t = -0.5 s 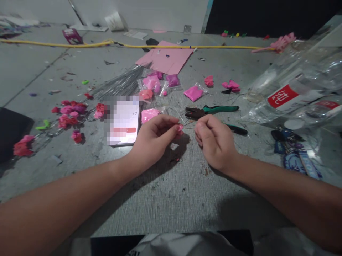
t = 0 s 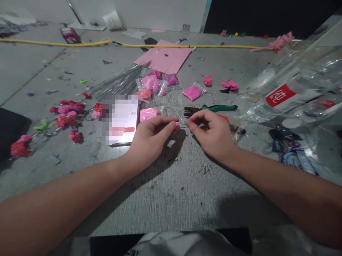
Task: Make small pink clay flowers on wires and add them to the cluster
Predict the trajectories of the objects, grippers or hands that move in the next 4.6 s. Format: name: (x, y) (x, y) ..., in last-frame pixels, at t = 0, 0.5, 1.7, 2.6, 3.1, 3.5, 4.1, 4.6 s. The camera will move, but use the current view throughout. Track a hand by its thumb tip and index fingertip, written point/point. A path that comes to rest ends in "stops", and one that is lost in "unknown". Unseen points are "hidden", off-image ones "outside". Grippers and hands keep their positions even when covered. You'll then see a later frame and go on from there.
tiny pink clay petal: (186, 121) (185, 130) (180, 134) (181, 136) (180, 137) (180, 139) (183, 136) (182, 132)
left hand: (180, 122)/(179, 122) (179, 137)/(182, 138) (184, 135)/(182, 136) (183, 137)/(181, 137) (182, 139)/(180, 139) (183, 145)/(177, 143) (185, 140)/(180, 139) (182, 134)/(178, 135)
right hand: (185, 121)/(191, 123) (183, 129)/(188, 135) (182, 137)/(178, 135) (184, 138)/(180, 137) (182, 139)/(182, 139) (178, 148)/(184, 140) (184, 137)/(188, 130) (183, 134)/(184, 136)

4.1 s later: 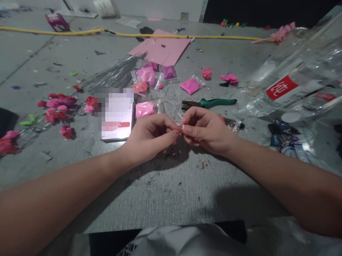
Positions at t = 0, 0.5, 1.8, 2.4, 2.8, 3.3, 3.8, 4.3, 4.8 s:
tiny pink clay petal: (180, 130) (179, 127) (178, 126) hidden hidden hidden hidden hidden (184, 120)
left hand: (183, 135)/(177, 134) (179, 129)/(175, 130) (178, 128)/(175, 131) (172, 126)/(174, 126) (177, 122)/(176, 114) (181, 125)/(180, 118) (181, 124)/(178, 121) (182, 127)/(180, 125) (177, 116)/(176, 116)
right hand: (180, 132)/(185, 125) (180, 129)/(182, 130) (181, 128)/(180, 130) (182, 121)/(181, 120) (183, 123)/(177, 120) (181, 123)/(176, 121) (182, 125)/(178, 122) (183, 129)/(181, 132) (186, 120)/(184, 119)

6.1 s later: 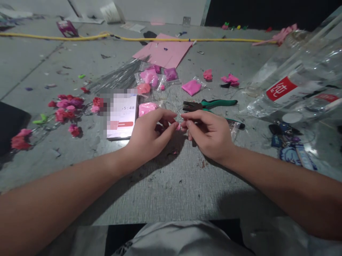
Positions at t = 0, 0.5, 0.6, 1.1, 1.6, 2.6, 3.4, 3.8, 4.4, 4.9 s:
tiny pink clay flower bud: (175, 153) (175, 153) (175, 153) (175, 153) (175, 153) hidden hidden (184, 129) (192, 135) (194, 140)
tiny pink clay petal: hidden (180, 132) (178, 131) (178, 134) (184, 133) (201, 121) (198, 126) (200, 128) (195, 136) (194, 140)
left hand: (176, 125)/(176, 119) (185, 135)/(181, 137) (182, 131)/(180, 133) (183, 139)/(177, 139) (186, 137)/(178, 139) (173, 146)/(175, 150) (172, 148)/(175, 154) (186, 130)/(183, 133) (193, 136)/(193, 140) (194, 142)/(197, 140)
right hand: (187, 123)/(181, 119) (179, 138)/(174, 132) (181, 137)/(174, 128) (178, 137)/(176, 134) (182, 137)/(183, 127) (200, 122)/(193, 130) (197, 126)/(190, 132) (200, 127)/(195, 135) (193, 140)/(190, 138) (191, 141)/(188, 140)

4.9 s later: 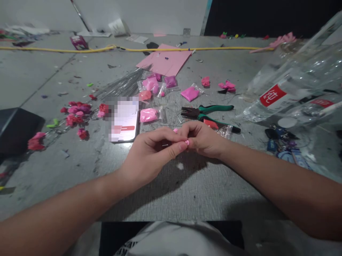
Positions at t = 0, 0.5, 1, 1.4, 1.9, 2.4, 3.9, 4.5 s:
tiny pink clay flower bud: (187, 143) (186, 140) (182, 138) (177, 133) (177, 146) (176, 155) stops
left hand: (187, 145)/(189, 143) (184, 144)/(187, 143) (183, 142)/(182, 139) (180, 135)/(179, 134) (176, 153)/(177, 157) (165, 151)/(178, 157) (177, 139)/(178, 139) (178, 134)/(179, 132)
right hand: (185, 144)/(184, 143) (182, 140)/(183, 142) (178, 138)/(180, 144) (177, 136)/(181, 146) (181, 121)/(185, 131) (178, 126)/(183, 135) (188, 125)/(190, 131) (183, 125)/(185, 125)

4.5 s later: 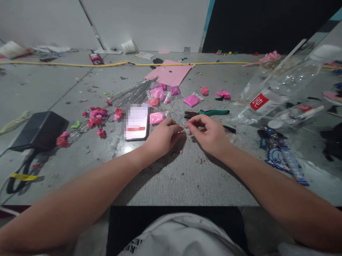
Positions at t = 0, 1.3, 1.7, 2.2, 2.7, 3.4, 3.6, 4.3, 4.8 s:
tiny pink clay petal: hidden (186, 141) (188, 132) (190, 133) (182, 139) (182, 140) (183, 142) (194, 125) (202, 116)
left hand: (182, 133)/(183, 133) (182, 130)/(180, 133) (183, 130)/(180, 131) (185, 134)/(181, 139) (187, 139)/(182, 142) (185, 143)/(180, 144) (184, 145)/(181, 146) (178, 152)/(190, 154) (183, 150)/(187, 151)
right hand: (187, 125)/(188, 125) (183, 138)/(189, 138) (186, 130)/(189, 131) (189, 133)/(189, 136) (181, 142)/(181, 140) (183, 141)/(180, 139) (180, 143)/(182, 140) (191, 127)/(194, 134) (201, 114)/(197, 129)

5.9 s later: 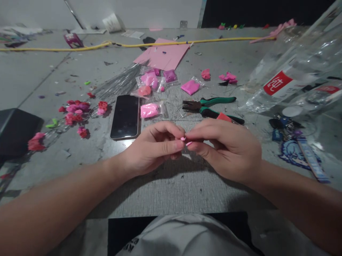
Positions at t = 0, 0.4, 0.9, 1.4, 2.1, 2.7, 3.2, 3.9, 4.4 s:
tiny pink clay flower bud: (183, 139) (185, 144) (186, 147) (186, 149) (187, 159) (185, 142) (183, 158) (183, 147) (181, 154)
left hand: (186, 146)/(180, 139) (187, 151)/(181, 145) (188, 154)/(184, 149) (186, 154)/(189, 151) (187, 165)/(195, 160) (185, 146)/(192, 146) (183, 161)/(186, 159) (179, 149)/(187, 151) (180, 154)/(185, 151)
right hand: (187, 147)/(181, 147) (188, 149)/(181, 149) (188, 151)/(185, 153) (186, 155)/(184, 147) (184, 166)/(198, 159) (186, 157)/(195, 150) (184, 131)/(183, 131) (184, 130)/(185, 132) (186, 129)/(185, 131)

